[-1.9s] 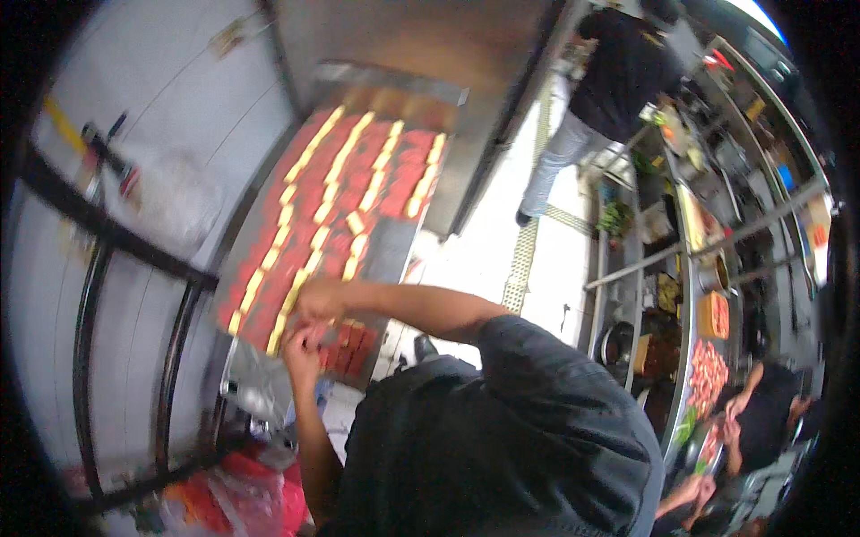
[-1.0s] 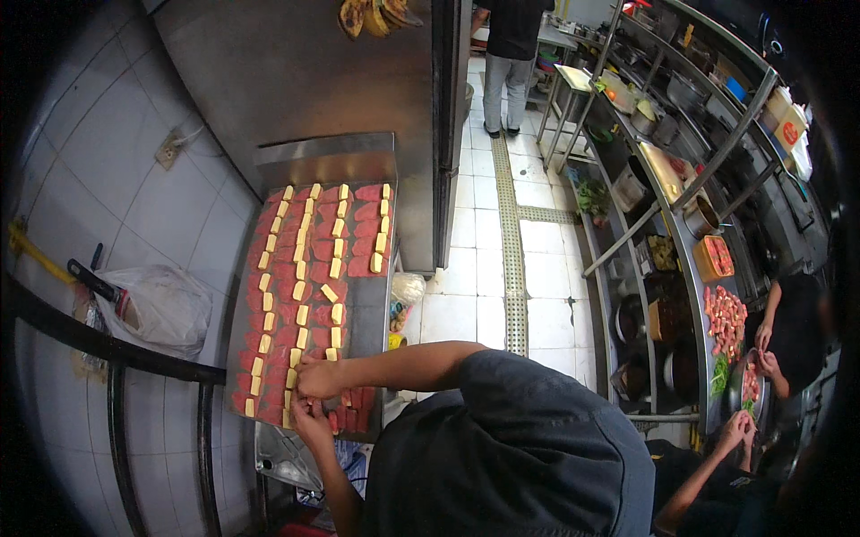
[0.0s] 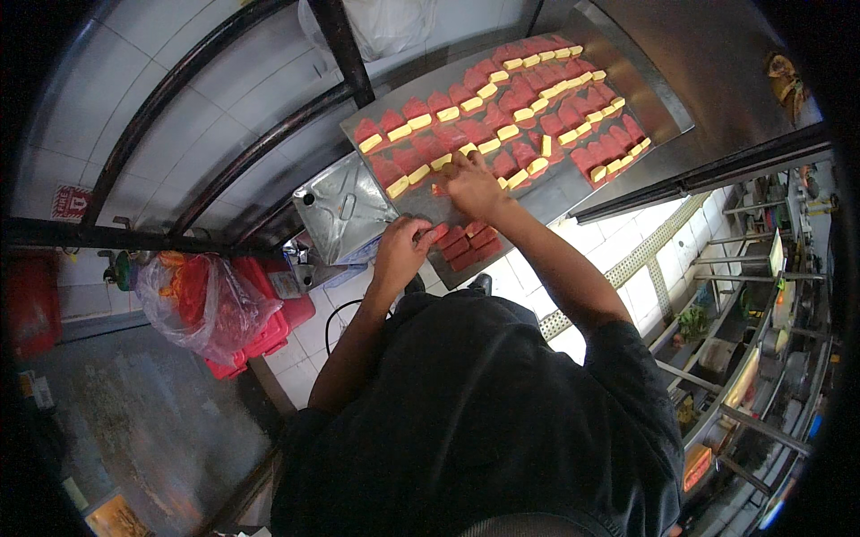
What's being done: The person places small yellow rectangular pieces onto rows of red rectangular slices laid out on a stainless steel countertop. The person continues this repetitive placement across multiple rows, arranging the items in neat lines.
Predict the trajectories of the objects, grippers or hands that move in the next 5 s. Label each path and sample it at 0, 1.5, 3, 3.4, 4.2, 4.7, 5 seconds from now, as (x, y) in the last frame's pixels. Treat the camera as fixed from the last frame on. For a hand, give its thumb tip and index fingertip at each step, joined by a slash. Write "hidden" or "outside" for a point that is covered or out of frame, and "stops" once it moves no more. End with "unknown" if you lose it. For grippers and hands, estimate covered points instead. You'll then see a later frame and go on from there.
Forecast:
red meat slice with yellow stick: hidden (457, 192) (459, 191) (460, 190) (448, 184) (423, 224) (425, 224)
left hand: (434, 233)/(427, 227) (458, 195)/(459, 187) (463, 194)/(455, 180) (466, 196)/(456, 182) (452, 181)/(446, 173) (417, 248)/(417, 218) (423, 244)/(423, 217)
right hand: (451, 189)/(441, 182) (482, 213)/(478, 207) (468, 199)/(462, 189) (469, 195)/(464, 183) (461, 182)/(456, 176) (457, 202)/(450, 197) (461, 206)/(448, 205)

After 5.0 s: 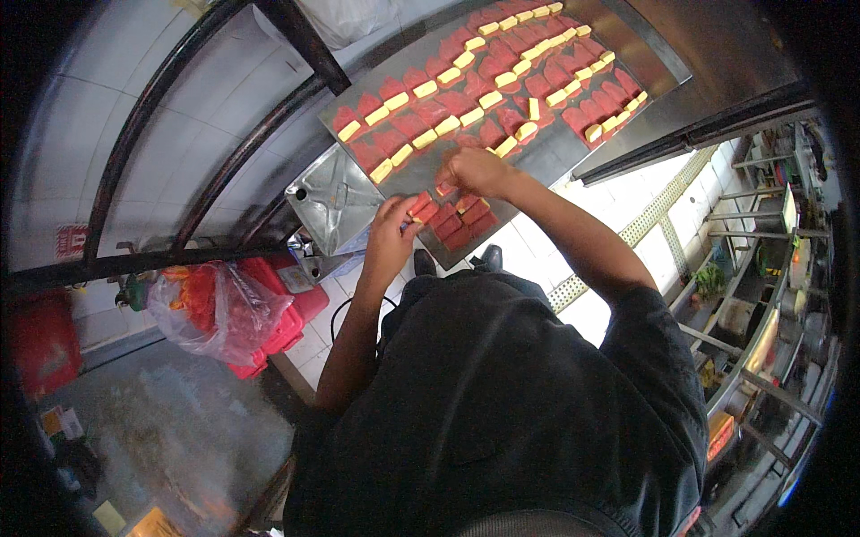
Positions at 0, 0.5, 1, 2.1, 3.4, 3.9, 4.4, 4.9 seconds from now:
red meat slice with yellow stick: (473, 144) (473, 144) (473, 144) (450, 156) (458, 167) (455, 160) (447, 158) (440, 153)
bunch of red meat rolls: (462, 222) (458, 217) (457, 216) (442, 233) stops
left hand: (419, 225)/(415, 197) (450, 221)/(427, 174) (471, 235)/(454, 183) (437, 164)/(448, 151) (457, 177)/(450, 161) (452, 166)/(446, 159) (450, 160)/(439, 151) (438, 157)/(433, 145)
right hand: (454, 182)/(441, 182) (474, 201)/(456, 168) (474, 227)/(465, 184) (444, 183)/(446, 175) (466, 174)/(455, 161) (460, 163)/(450, 156) (459, 157)/(451, 152) (454, 159)/(444, 149)

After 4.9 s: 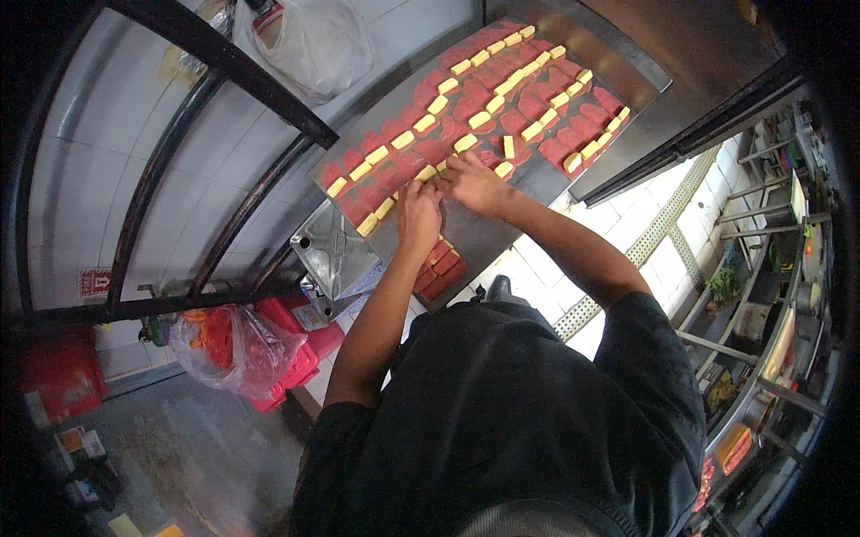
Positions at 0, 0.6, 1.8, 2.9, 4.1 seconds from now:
red meat slice with yellow stick: (438, 189) (408, 249) hidden hidden hidden
red meat slice with yellow stick: (483, 179) (483, 179) (444, 198) (463, 197) (441, 188)
left hand: (437, 193)/(432, 182) (410, 254)/(406, 242) (448, 214)/(442, 195) (465, 202)/(456, 186) (439, 194)/(433, 185)
right hand: (453, 194)/(443, 185) (427, 232)/(419, 230) (439, 210)/(442, 198) (474, 194)/(463, 188) (455, 187)/(443, 183)

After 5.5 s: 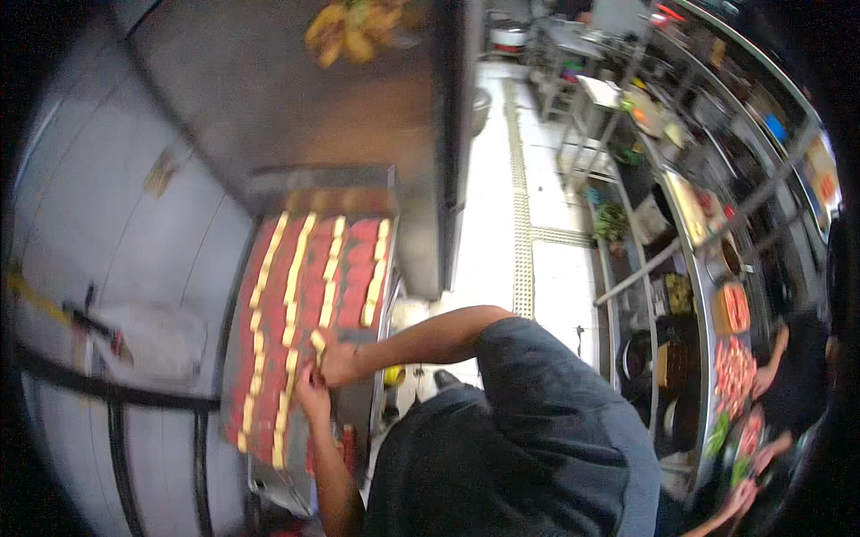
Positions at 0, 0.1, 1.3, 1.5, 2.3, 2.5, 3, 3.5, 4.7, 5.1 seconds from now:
red meat slice with yellow stick: (317, 376) (319, 348) (326, 335) (325, 331) (324, 334) (323, 334) (279, 420) (308, 420) hidden hidden
red meat slice with yellow stick: (317, 341) (317, 341) (317, 341) (317, 341) (317, 341) (317, 341) (317, 341) (317, 341) (330, 309) (329, 317)
left hand: (319, 333)/(318, 335) (311, 335)/(313, 352) (331, 337)/(323, 336) (326, 338)/(320, 337) (330, 337)/(316, 332) (322, 334)/(311, 331) (277, 406)/(260, 403) (311, 412)/(304, 406) (334, 316)/(329, 308) (344, 318)/(332, 307)
right hand: (353, 330)/(361, 324) (347, 337)/(352, 330) (338, 326)/(327, 330) (331, 319)/(317, 328) (331, 328)/(316, 328) (334, 330)/(325, 329) (337, 339)/(330, 337) (344, 372)/(335, 379) (359, 313)/(356, 311) (351, 313)/(341, 309)

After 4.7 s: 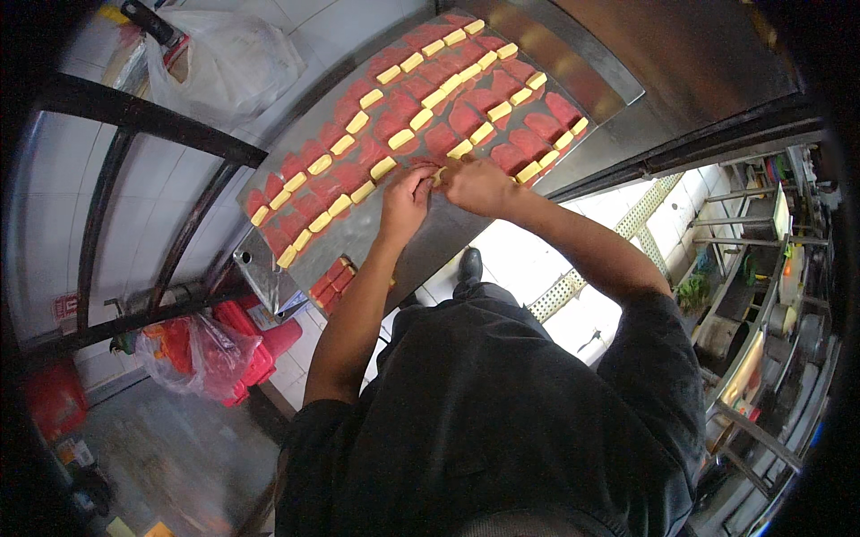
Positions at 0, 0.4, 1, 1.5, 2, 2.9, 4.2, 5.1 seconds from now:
red meat slice with yellow stick: (437, 175) (432, 182) (438, 175) (436, 195) (437, 200) (309, 253) hidden hidden
red meat slice with yellow stick: (517, 165) (517, 165) (517, 165) (517, 165) (517, 165) (517, 165) (489, 190) (488, 185)
left hand: (431, 181)/(432, 170) (439, 190)/(436, 171) (436, 177)/(429, 167) (437, 205)/(430, 194) (431, 205)/(429, 187) (325, 232)/(318, 217) (499, 206)/(494, 185) (494, 198)/(487, 181)
right hand: (457, 194)/(455, 189) (450, 189)/(443, 178) (450, 181)/(438, 168) (447, 198)/(431, 184) (448, 212)/(434, 195) (420, 206)/(406, 192) (512, 205)/(503, 197) (508, 196)/(493, 184)

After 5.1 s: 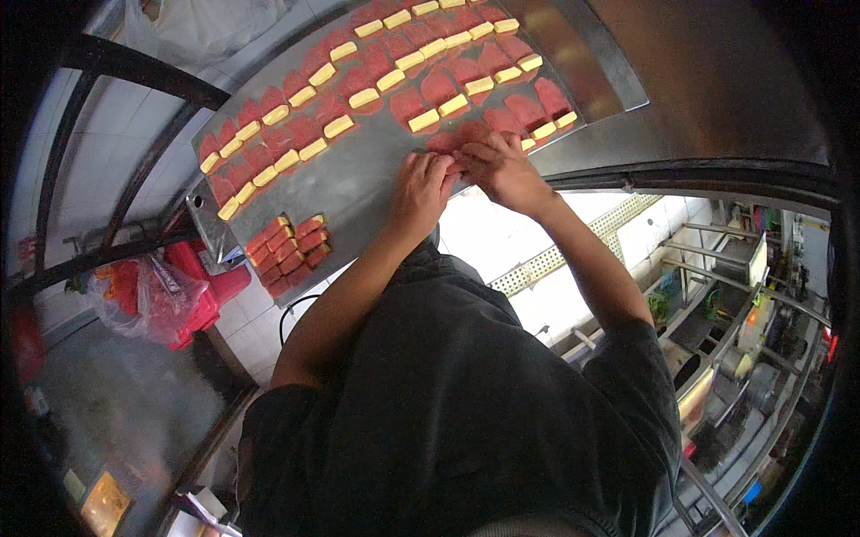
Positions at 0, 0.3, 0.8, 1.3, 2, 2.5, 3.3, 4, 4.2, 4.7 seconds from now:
red meat slice with yellow stick: (454, 161) (458, 160) (448, 155) (438, 154) (326, 243) (280, 292) (287, 286) (295, 280) stops
red meat slice with yellow stick: (477, 134) (477, 134) (477, 134) (477, 134) (477, 134) (477, 134) (477, 134) (490, 150) stops
left hand: (456, 176)/(452, 157) (458, 169)/(455, 151) (451, 167)/(446, 155) (441, 157)/(434, 148) (350, 213)/(335, 208) (295, 274)/(282, 278) (347, 229)/(270, 267) (489, 177)/(485, 155) (474, 167)/(476, 146) (486, 178)/(482, 153)
right hand: (472, 177)/(458, 161) (471, 167)/(457, 152) (460, 159)/(452, 151) (449, 156)/(439, 149) (451, 150)/(434, 126) (449, 149)/(435, 132) (311, 217)/(311, 212) (525, 166)/(519, 158) (512, 177)/(502, 171) (501, 174)/(492, 169)

